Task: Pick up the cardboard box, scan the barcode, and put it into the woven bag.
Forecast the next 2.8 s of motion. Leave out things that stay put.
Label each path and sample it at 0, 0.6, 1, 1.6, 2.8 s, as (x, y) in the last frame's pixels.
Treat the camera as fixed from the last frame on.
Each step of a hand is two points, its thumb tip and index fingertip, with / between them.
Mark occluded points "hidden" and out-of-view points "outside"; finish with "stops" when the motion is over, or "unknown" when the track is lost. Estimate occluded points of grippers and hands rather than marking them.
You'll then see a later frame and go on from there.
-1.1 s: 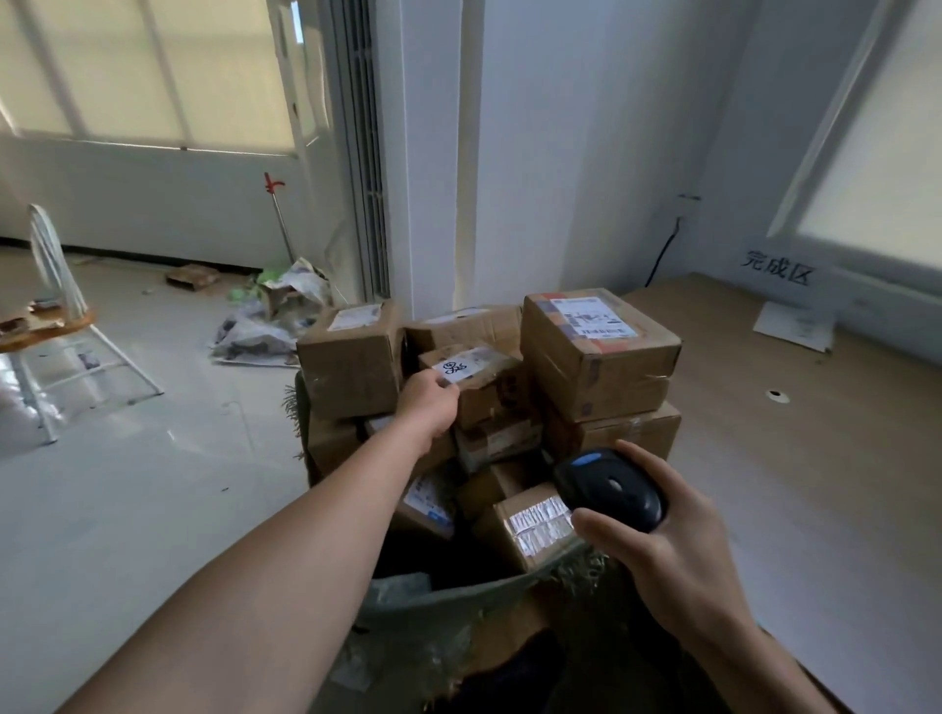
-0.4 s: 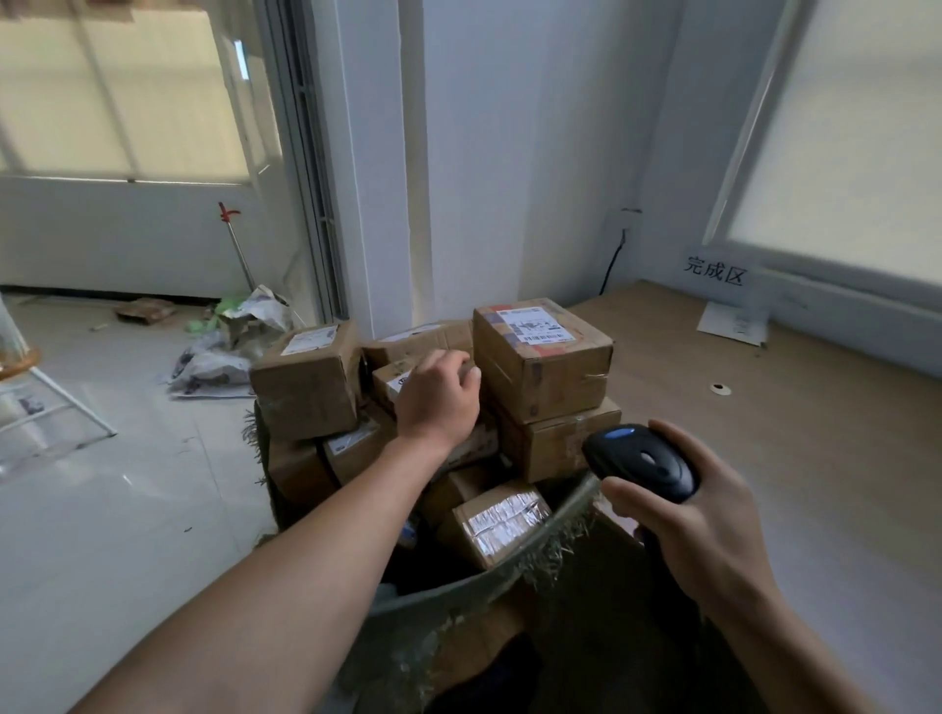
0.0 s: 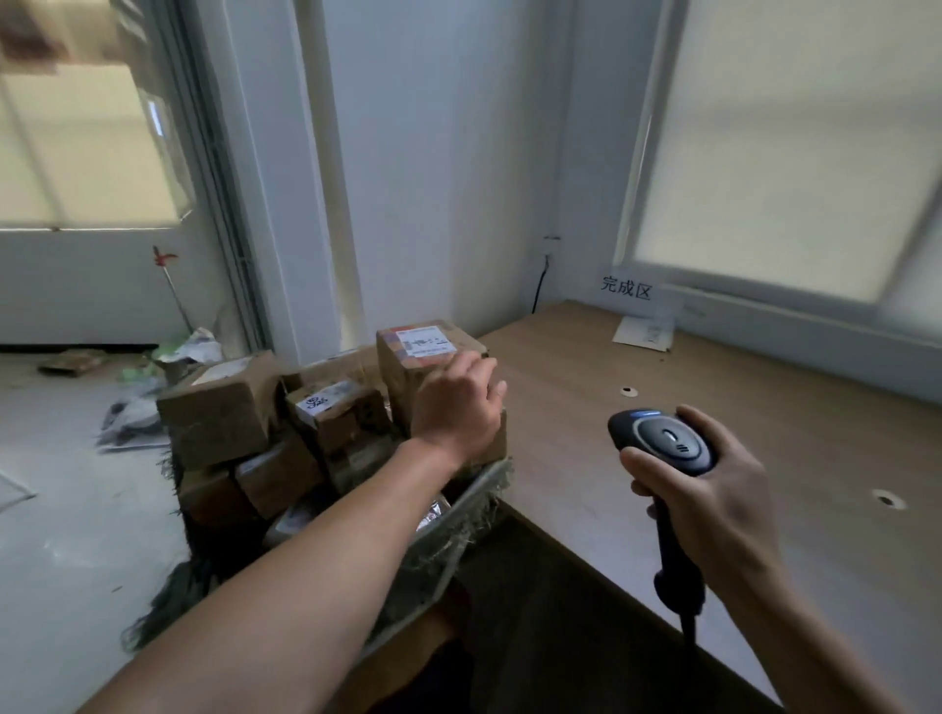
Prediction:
black handheld barcode scanner: (664, 446) outside outside (939, 571) (874, 620)
left hand: (500, 386)/(489, 372) (838, 448)/(804, 426) (877, 496)/(857, 471) (815, 533)/(802, 516) (785, 565)/(774, 543)
right hand: (621, 464)/(675, 400) outside outside (902, 575)/outside (854, 611)/(907, 624)

